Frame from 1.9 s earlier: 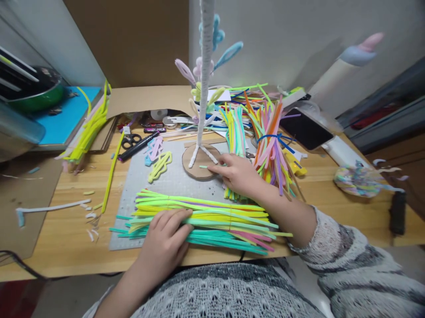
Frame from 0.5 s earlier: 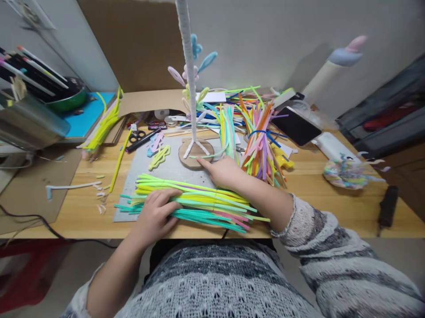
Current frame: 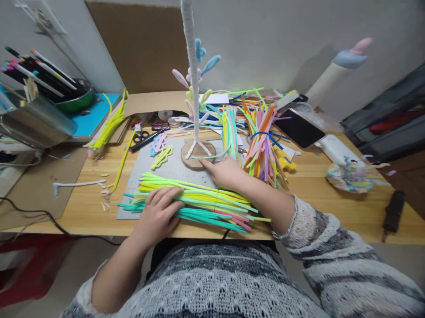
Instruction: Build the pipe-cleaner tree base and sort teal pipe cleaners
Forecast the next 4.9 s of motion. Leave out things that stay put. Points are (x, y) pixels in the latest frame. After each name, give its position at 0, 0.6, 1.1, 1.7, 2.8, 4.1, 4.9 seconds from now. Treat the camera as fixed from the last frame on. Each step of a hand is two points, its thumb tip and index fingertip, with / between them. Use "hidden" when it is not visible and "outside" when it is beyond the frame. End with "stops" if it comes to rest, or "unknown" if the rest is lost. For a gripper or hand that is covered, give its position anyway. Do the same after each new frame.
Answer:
bunch of teal pipe cleaners: (186, 213) (180, 216) (174, 190) (180, 213) hidden (170, 177) (159, 178)
single teal pipe cleaner: hidden hidden hidden hidden hidden (154, 170) (159, 162)
left hand: (179, 211)/(183, 206) (182, 221)/(188, 220) (183, 183)/(186, 179) (192, 229)/(193, 212) unknown

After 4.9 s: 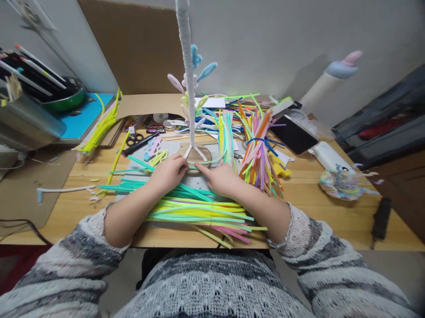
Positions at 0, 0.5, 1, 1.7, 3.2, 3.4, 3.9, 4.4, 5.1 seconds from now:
single pale green pipe cleaner: (215, 162) (214, 161) (214, 163) (213, 163) (207, 166) (206, 166) (205, 167) (205, 162) (205, 170)
single teal pipe cleaner: (153, 168) (153, 171) (166, 169) (166, 168) (154, 171) (153, 170) (145, 166) (146, 166) (151, 168)
left hand: (186, 167)/(188, 169) (187, 167)/(189, 168) (185, 182)/(190, 168) (180, 179)/(189, 168) (181, 173)/(188, 170) (179, 173)/(189, 169) (176, 167)/(185, 167) (177, 159)/(182, 158) (180, 164)/(187, 162)
right hand: (209, 178)/(196, 164) (208, 178)/(196, 164) (209, 180)/(197, 162) (208, 180)/(197, 168) (209, 178)/(198, 169) (209, 177)/(198, 170) (208, 177)/(198, 170) (212, 166)/(205, 162) (210, 171)/(203, 169)

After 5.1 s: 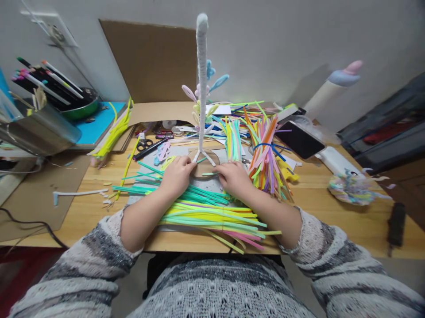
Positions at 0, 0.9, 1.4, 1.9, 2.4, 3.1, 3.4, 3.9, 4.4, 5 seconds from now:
single pale green pipe cleaner: (214, 174) (213, 172) (218, 176) (215, 173) (225, 172) hidden hidden hidden hidden hidden
single teal pipe cleaner: (162, 172) (168, 179) (169, 183) (181, 173) (179, 176) (177, 176) (176, 178) stops
single teal pipe cleaner: hidden hidden hidden hidden hidden hidden hidden hidden (230, 170) (224, 180)
left hand: (190, 168)/(196, 166) (191, 174)/(198, 168) (199, 190)/(210, 182) (191, 178)/(197, 172) (199, 179)/(204, 174) (201, 181)/(202, 181) (198, 181)/(201, 181) (198, 180)/(201, 180) (201, 184)/(203, 184) (200, 183)/(202, 183)
right hand: (219, 175)/(212, 173) (218, 170)/(211, 171) (223, 174)/(216, 175) (226, 173)/(214, 172) (248, 160)/(240, 154) (230, 178)/(220, 174) (232, 175)/(234, 181) (231, 178)/(227, 176) (233, 177)/(237, 182) (228, 177)/(227, 178)

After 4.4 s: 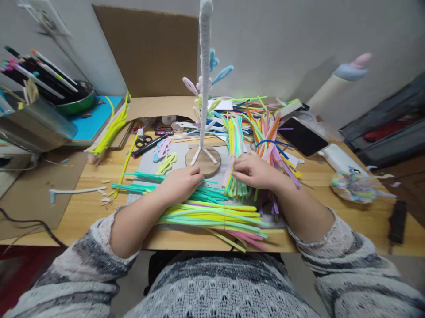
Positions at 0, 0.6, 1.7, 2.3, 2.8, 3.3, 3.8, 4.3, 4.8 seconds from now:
yellow, green and pink pipe cleaner bundle: (209, 217) (209, 217) (209, 217) (209, 217) (209, 217) (209, 217) (209, 217) (207, 216) (200, 221)
single teal pipe cleaner: (232, 168) (225, 178) (213, 168) (211, 168) (210, 168) (212, 168) (214, 166) (216, 167) hidden
left hand: (202, 182)/(204, 181) (201, 181)/(202, 181) (193, 170)/(197, 171) (192, 168)/(202, 169) (198, 178)/(204, 172) (196, 179)/(204, 170) (193, 173)/(195, 173) (203, 194)/(204, 187) (191, 225)/(201, 214)
right hand: (235, 174)/(238, 180) (230, 175)/(228, 175) (219, 169)/(213, 170) (220, 168)/(210, 168) (219, 171)/(208, 169) (222, 170)/(216, 169) (222, 167)/(215, 165) (223, 167)/(215, 164) (226, 184)/(216, 184)

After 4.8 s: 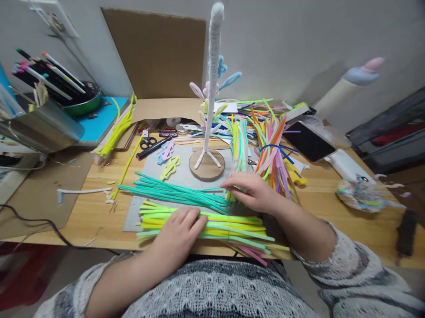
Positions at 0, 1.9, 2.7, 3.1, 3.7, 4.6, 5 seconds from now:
yellow, green and pink pipe cleaner bundle: (205, 226) (117, 114) (109, 122) stops
yellow, mint and teal pipe cleaner bundle: (240, 155) (240, 155) (255, 146) (294, 121) (271, 146) (241, 171) (243, 169)
few teal pipe cleaners: hidden hidden hidden hidden (261, 156) (232, 168) (232, 170)
left hand: (195, 229)/(205, 218) (124, 120)/(115, 112) (194, 199)/(202, 191) (207, 206)/(212, 200) (236, 201)/(234, 194) (224, 193)/(215, 192) (226, 197)/(222, 195)
right hand: (231, 189)/(221, 190) (251, 161)/(244, 155) (250, 146)/(250, 133) (275, 144)/(277, 117) (254, 184)/(257, 157) (230, 184)/(239, 165) (229, 185)/(240, 166)

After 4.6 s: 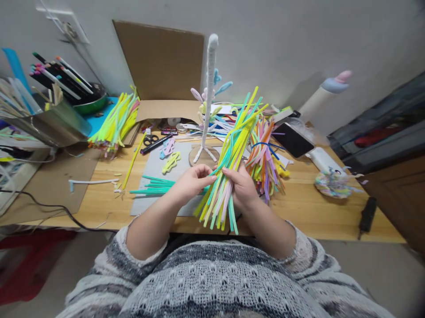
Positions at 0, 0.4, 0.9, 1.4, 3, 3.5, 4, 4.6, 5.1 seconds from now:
yellow, mint and teal pipe cleaner bundle: (232, 161) (234, 159) (234, 156) (239, 160) (263, 157) (263, 158) (245, 170) (243, 161) (244, 154)
few teal pipe cleaners: (224, 157) (225, 159) (225, 158) (227, 164) (185, 176) (194, 180) (198, 172) stops
left hand: (219, 178)/(211, 178) (220, 182)/(217, 181) (210, 179)/(211, 179) (213, 183)/(209, 192) (153, 193)/(151, 195) (175, 186)/(176, 184) (217, 197)/(218, 185) (222, 188)/(223, 182) (215, 187)/(214, 185)
right hand: (223, 170)/(231, 156) (222, 170)/(232, 157) (218, 171)/(231, 157) (228, 165)/(237, 156) (260, 149)/(262, 150) (261, 153)/(258, 150) (247, 174)/(239, 153) (235, 169)/(230, 163) (228, 172)/(231, 165)

